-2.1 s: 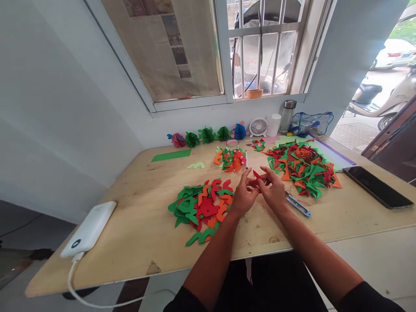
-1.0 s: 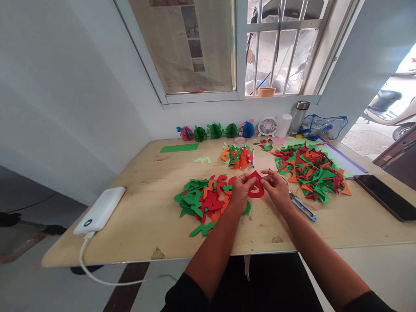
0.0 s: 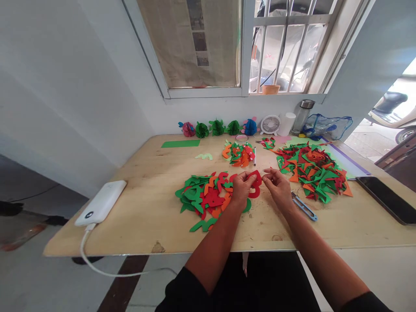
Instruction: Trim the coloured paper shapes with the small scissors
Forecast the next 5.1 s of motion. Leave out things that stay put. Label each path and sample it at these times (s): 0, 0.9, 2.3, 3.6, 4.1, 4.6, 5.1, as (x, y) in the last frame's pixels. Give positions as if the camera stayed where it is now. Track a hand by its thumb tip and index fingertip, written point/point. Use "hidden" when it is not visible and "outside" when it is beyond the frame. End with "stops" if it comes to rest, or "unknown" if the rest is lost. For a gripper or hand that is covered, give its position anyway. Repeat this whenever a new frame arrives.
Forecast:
red paper shape: (255, 183) (257, 184) (256, 184) (262, 186) stops
left hand: (257, 175)/(257, 178) (260, 176)/(260, 178) (258, 178)/(259, 181) (267, 181)/(264, 182) (272, 185)/(266, 186) (267, 182)/(263, 184) (267, 184)/(263, 184)
right hand: (263, 178)/(264, 172) (262, 178)/(261, 177) (265, 179)/(260, 178) (267, 175)/(267, 179) (266, 175)/(267, 179) (280, 169)/(276, 170) (302, 182)/(300, 183)

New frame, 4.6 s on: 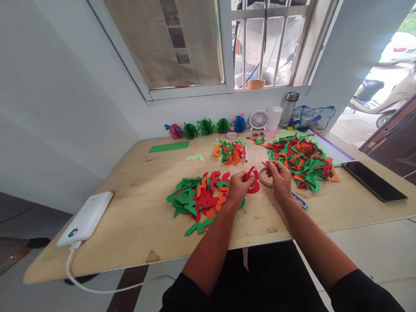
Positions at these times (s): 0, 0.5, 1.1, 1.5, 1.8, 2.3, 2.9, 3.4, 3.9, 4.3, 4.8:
right hand: (270, 163)/(266, 164) (292, 173)/(290, 175) (285, 184)/(282, 184) (285, 184)/(283, 185) (285, 184)/(284, 186) (286, 184)/(285, 185) (276, 176)/(279, 180) (254, 174)/(255, 176) (255, 175)/(257, 178) (257, 174)/(259, 177) (258, 173)/(261, 176)

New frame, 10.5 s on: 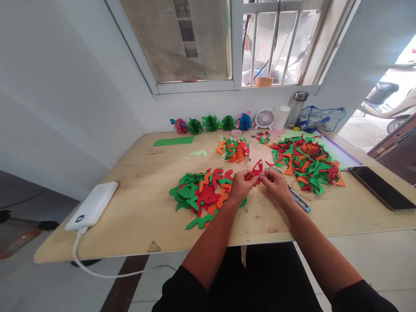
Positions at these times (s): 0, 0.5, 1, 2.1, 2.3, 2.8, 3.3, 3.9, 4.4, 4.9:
red paper shape: (257, 171) (259, 173) (260, 171) (262, 177) (262, 178) (266, 176) (265, 173) (265, 167) (267, 168) (272, 167)
left hand: (260, 177)/(257, 179) (257, 171)/(258, 175) (261, 176)/(256, 177) (264, 180)/(259, 186) (265, 182)/(259, 188) (264, 180)/(263, 186) (260, 175)/(260, 183) (259, 175)/(260, 184) (256, 172)/(257, 180) (253, 171)/(255, 178)
right hand: (259, 177)/(260, 179) (261, 176)/(263, 178) (260, 175)/(262, 179) (265, 170)/(264, 174) (266, 169)/(266, 174) (273, 166)/(270, 171) (265, 171)/(268, 178) (263, 172)/(265, 178) (267, 169)/(267, 176) (271, 168)/(270, 175)

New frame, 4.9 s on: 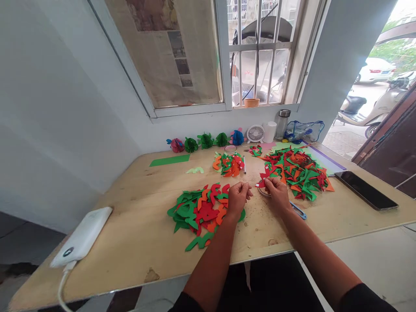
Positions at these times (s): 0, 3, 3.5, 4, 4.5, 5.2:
red paper shape: (265, 178) (254, 172) stops
small blue-handled scissors: (298, 211) (298, 211) (298, 211) (295, 201) (302, 198) (318, 225)
thin white tape roll: (266, 189) (266, 189) (266, 189) (266, 189) (271, 188) (269, 202)
left hand: (249, 183)/(251, 190) (240, 178)/(245, 184) (238, 202)/(238, 201) (243, 200)/(245, 194) (271, 198)/(271, 197) (269, 213)/(268, 202)
right hand: (265, 178)/(265, 186) (358, 188)/(292, 144) (245, 212)/(242, 206) (284, 200)/(282, 196) (288, 198)/(288, 190) (294, 212)/(284, 205)

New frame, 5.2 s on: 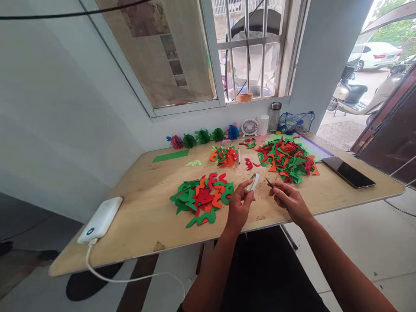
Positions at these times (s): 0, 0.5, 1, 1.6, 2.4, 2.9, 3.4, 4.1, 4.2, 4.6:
small blue-handled scissors: (272, 185) hidden hidden hidden (236, 159) (225, 140) (231, 133) (229, 127) (227, 127) (230, 129)
thin white tape roll: (254, 184) (253, 195) (252, 198) (252, 198) (241, 167) (236, 165) (237, 168) stops
left hand: (252, 192)/(253, 183) (251, 206)/(254, 193) (251, 209)/(254, 195) (250, 208)/(253, 195) (243, 169)/(246, 167) (236, 159)/(237, 163) (237, 162)/(238, 165) stops
right hand: (274, 189)/(268, 186) (265, 202)/(260, 195) (267, 203)/(260, 196) (265, 201)/(260, 196) (253, 168)/(252, 168) (244, 163)/(243, 161) (245, 163)/(245, 162) (243, 166)/(242, 163) stops

